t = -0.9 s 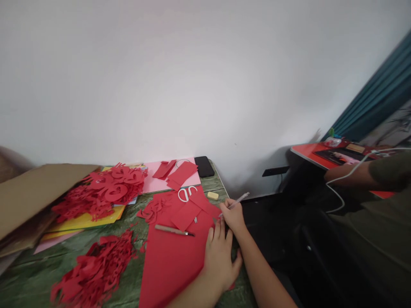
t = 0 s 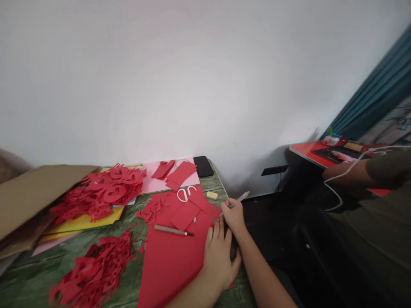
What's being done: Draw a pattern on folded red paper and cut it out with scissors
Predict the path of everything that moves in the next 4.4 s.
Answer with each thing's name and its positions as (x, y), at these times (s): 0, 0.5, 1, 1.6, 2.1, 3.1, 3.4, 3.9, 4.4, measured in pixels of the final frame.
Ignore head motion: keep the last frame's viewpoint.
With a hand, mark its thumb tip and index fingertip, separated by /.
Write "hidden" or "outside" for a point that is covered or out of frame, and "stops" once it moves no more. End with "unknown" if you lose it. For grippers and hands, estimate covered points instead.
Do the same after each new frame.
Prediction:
white pencil: (235, 203) (235, 202) (235, 202) (235, 202) (235, 202) (235, 207) (225, 199) (244, 225) (238, 225)
yellow eraser: (212, 195) (212, 195) (212, 195) (212, 195) (212, 195) (212, 195) (211, 195) (221, 216) (218, 215)
right hand: (224, 205)/(230, 211) (224, 205)/(230, 210) (224, 205)/(230, 210) (224, 204)/(230, 210) (224, 204)/(230, 210) (226, 193)/(217, 191) (213, 196)/(217, 193) (226, 221)/(229, 218) (224, 220)/(225, 219)

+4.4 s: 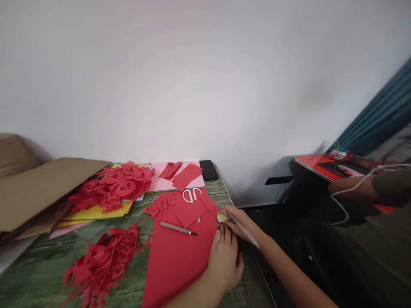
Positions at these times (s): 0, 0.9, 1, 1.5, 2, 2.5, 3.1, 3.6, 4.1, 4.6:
white pencil: (242, 228) (250, 227) (249, 230) (246, 227) (244, 228) (245, 227) (240, 211) (238, 208) stops
yellow eraser: (222, 217) (228, 214) (227, 219) (225, 218) (223, 219) (224, 219) (214, 199) stops
right hand: (228, 223)/(229, 221) (230, 218)/(234, 217) (231, 222)/(235, 220) (229, 223)/(231, 221) (230, 223)/(230, 220) (229, 224)/(230, 221) (229, 197)/(223, 199) (223, 209)/(229, 217) stops

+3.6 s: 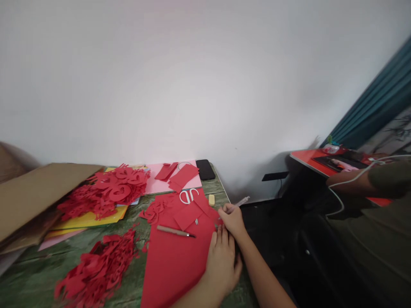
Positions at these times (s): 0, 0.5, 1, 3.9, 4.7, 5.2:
white pencil: (235, 207) (234, 207) (234, 206) (220, 192) (212, 191) hidden
folded red paper strip: (210, 211) (210, 211) (210, 211) (218, 226) (214, 229) (199, 247)
left hand: (241, 255)/(235, 233) (241, 256)/(234, 234) (240, 256)/(234, 234) (222, 240)/(220, 221) (201, 222)/(203, 215) unknown
right hand: (220, 209)/(227, 216) (219, 210)/(227, 217) (220, 211)/(227, 216) (226, 193)/(228, 190) (219, 195)/(217, 195) (193, 198)/(183, 198)

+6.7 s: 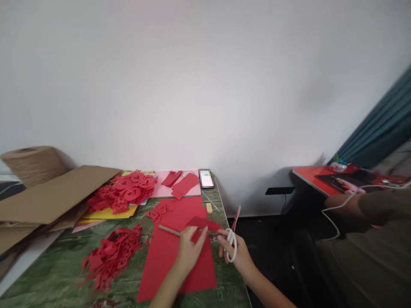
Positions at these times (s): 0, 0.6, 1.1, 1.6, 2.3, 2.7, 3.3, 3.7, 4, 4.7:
folded red paper strip: (205, 226) (182, 220) (190, 229) (190, 231) (189, 231) (188, 229) (190, 226) (190, 225) (190, 223) (190, 220)
white-handled scissors: (233, 233) (207, 260) stops
left hand: (207, 230)/(207, 233) (192, 225)/(192, 227) (200, 233)/(201, 233) (201, 235)/(201, 237) (200, 234)/(201, 236) (199, 231)/(200, 235) (201, 231)/(201, 236) (200, 232)/(200, 235) (199, 230)/(193, 235) (197, 229)/(187, 233)
right hand: (220, 235)/(219, 237) (207, 256)/(198, 286) (208, 258)/(197, 278) (211, 255)/(200, 279) (209, 258)/(204, 283) (208, 261)/(205, 282) (208, 260)/(206, 287) (208, 260)/(206, 281) (209, 259)/(206, 284) (210, 257)/(204, 281)

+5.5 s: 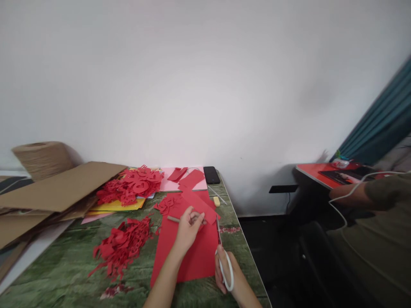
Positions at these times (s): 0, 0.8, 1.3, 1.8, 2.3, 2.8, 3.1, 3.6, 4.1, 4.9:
folded red paper strip: (200, 206) (201, 204) (202, 204) (203, 204) (206, 204) (205, 203) (206, 205) (210, 206) (208, 206) (212, 210)
left hand: (206, 214)/(198, 213) (202, 213)/(198, 209) (201, 213)/(199, 208) (202, 212)/(200, 208) (203, 213)/(202, 209) (200, 212)/(200, 205) (201, 212)/(201, 206) (205, 215)/(204, 208) stops
right hand: (219, 244)/(218, 276) (216, 247)/(217, 274) stops

